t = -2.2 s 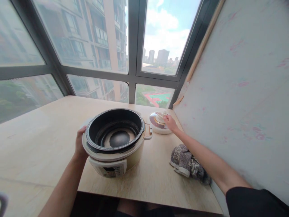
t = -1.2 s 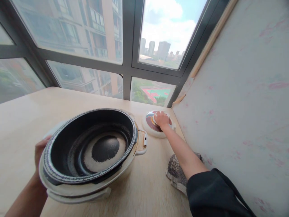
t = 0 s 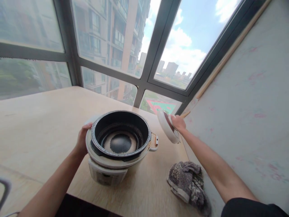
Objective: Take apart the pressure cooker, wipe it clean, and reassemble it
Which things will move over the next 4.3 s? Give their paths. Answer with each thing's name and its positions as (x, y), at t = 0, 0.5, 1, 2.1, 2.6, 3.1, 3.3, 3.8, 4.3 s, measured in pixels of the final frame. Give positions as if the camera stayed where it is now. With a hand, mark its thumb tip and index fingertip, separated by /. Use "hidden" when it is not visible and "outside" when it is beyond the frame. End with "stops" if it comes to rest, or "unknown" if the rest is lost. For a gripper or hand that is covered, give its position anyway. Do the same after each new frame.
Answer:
white and gold pressure cooker body: (118, 150) (119, 150) (119, 151) (119, 157) (119, 159) (118, 159) (117, 160) stops
round pressure cooker lid with handle: (168, 126) (175, 107) (142, 114) (126, 127) (126, 128) (125, 128) (125, 129) (124, 128) (123, 131)
right hand: (172, 115)/(174, 118) (178, 89)/(179, 100) (140, 95)/(150, 97) (120, 109)/(131, 109) (120, 109)/(131, 108) (121, 111)/(127, 111) (121, 111)/(126, 111) (120, 112)/(125, 110) (119, 111)/(126, 109)

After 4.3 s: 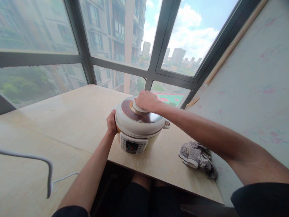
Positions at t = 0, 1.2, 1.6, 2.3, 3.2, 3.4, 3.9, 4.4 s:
white and gold pressure cooker body: (138, 138) hidden (139, 139) (138, 141) (137, 140) (141, 141) (151, 148) (194, 159)
round pressure cooker lid with handle: (140, 115) (139, 116) (140, 116) (140, 117) (139, 116) (142, 118) (151, 123) (193, 133)
right hand: (136, 99)/(141, 97) (135, 101)/(139, 99) (134, 103)/(138, 100) (134, 106)/(137, 103) (167, 119)/(158, 118) unknown

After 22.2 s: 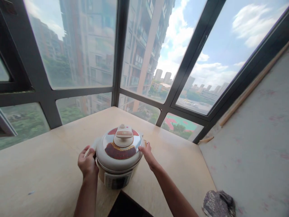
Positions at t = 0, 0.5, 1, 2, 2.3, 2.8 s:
white and gold pressure cooker body: (118, 172) (117, 171) (117, 171) (119, 166) stops
left hand: (95, 148)/(90, 146) (93, 147)/(89, 146) (94, 147)/(89, 147) (156, 167)/(156, 167) (162, 180)/(164, 182) (161, 184)/(163, 186)
right hand: (140, 146)/(144, 140) (138, 146)/(145, 139) (137, 147)/(144, 140) (162, 174)/(160, 172) (167, 178)/(164, 178) (167, 183)/(163, 180)

